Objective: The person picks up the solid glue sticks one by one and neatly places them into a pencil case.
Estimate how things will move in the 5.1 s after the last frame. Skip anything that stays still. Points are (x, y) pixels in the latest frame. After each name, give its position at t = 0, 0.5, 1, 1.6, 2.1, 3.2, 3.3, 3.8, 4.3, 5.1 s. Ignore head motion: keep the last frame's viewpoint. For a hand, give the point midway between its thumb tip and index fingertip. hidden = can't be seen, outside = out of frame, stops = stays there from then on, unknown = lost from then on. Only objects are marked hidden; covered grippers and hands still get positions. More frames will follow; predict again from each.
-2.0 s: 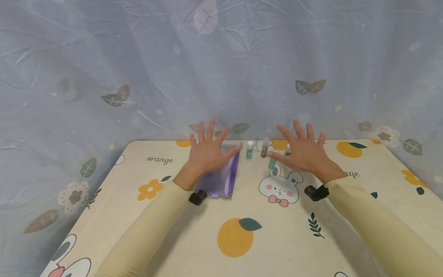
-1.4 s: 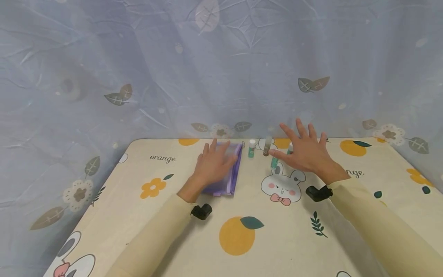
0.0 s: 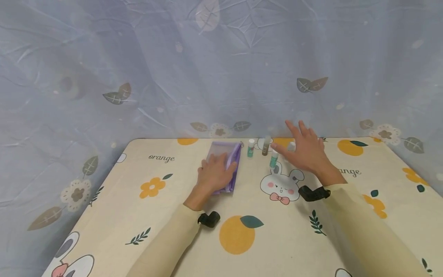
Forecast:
green glue stick with white cap: hidden (299, 152) (299, 152) (299, 152) (299, 152) (299, 151) (299, 151) (299, 151) (299, 151) (304, 141)
right hand: (279, 133) (293, 126) (304, 126) (307, 130) (304, 134) (299, 143) (298, 145) (297, 149) (298, 149) (302, 140)

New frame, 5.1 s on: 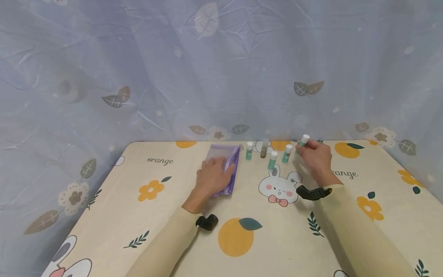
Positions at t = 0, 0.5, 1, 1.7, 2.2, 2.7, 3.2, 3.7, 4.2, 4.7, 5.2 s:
green glue stick with white cap: (302, 144) (305, 138) (307, 133) (306, 129) (300, 130) (291, 129) (283, 129) (270, 128) (261, 130) (254, 130) (252, 131)
right hand: (299, 142) (302, 135) (304, 130) (302, 127) (296, 127) (288, 128) (279, 127) (266, 128) (257, 129) (249, 129) (248, 130)

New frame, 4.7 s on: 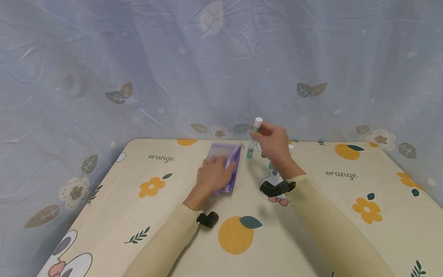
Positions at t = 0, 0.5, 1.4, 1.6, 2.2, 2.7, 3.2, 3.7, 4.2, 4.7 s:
green glue stick with white cap: (255, 129) (253, 129) (250, 135) (248, 137) (244, 149) (242, 156) (241, 159) (241, 161) stops
right hand: (251, 128) (249, 129) (244, 135) (244, 138) (241, 148) (239, 156) (238, 160) (238, 160) (237, 161) (234, 163)

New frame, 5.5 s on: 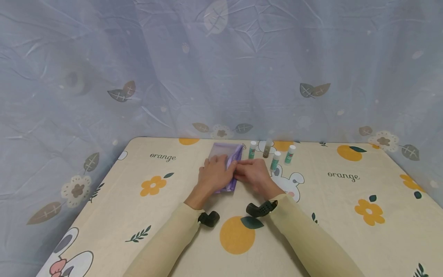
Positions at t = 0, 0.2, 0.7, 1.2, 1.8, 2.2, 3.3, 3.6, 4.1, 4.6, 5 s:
right hand: (233, 163) (233, 164) (236, 163) (240, 158) (240, 153) (243, 149) (263, 138) (271, 136) (275, 136) (278, 137) (278, 138)

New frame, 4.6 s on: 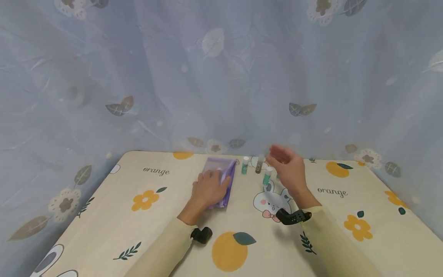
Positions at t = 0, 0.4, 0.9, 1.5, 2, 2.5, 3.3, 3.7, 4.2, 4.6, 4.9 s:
right hand: (269, 151) (270, 152) (270, 153) (270, 158) (269, 163) (267, 167) (266, 174) (266, 174) (265, 173) (264, 173) (260, 172)

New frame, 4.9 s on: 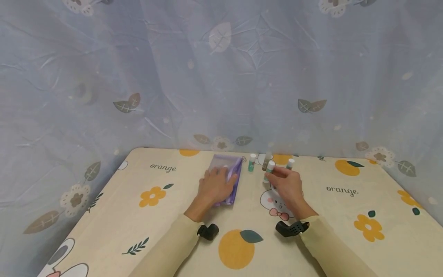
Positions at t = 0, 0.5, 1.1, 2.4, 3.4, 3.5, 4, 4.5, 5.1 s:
green glue stick with white cap: (268, 172) (265, 171) (261, 172) (249, 172) (243, 175) stops
right hand: (268, 170) (264, 169) (260, 170) (248, 170) (241, 173) stops

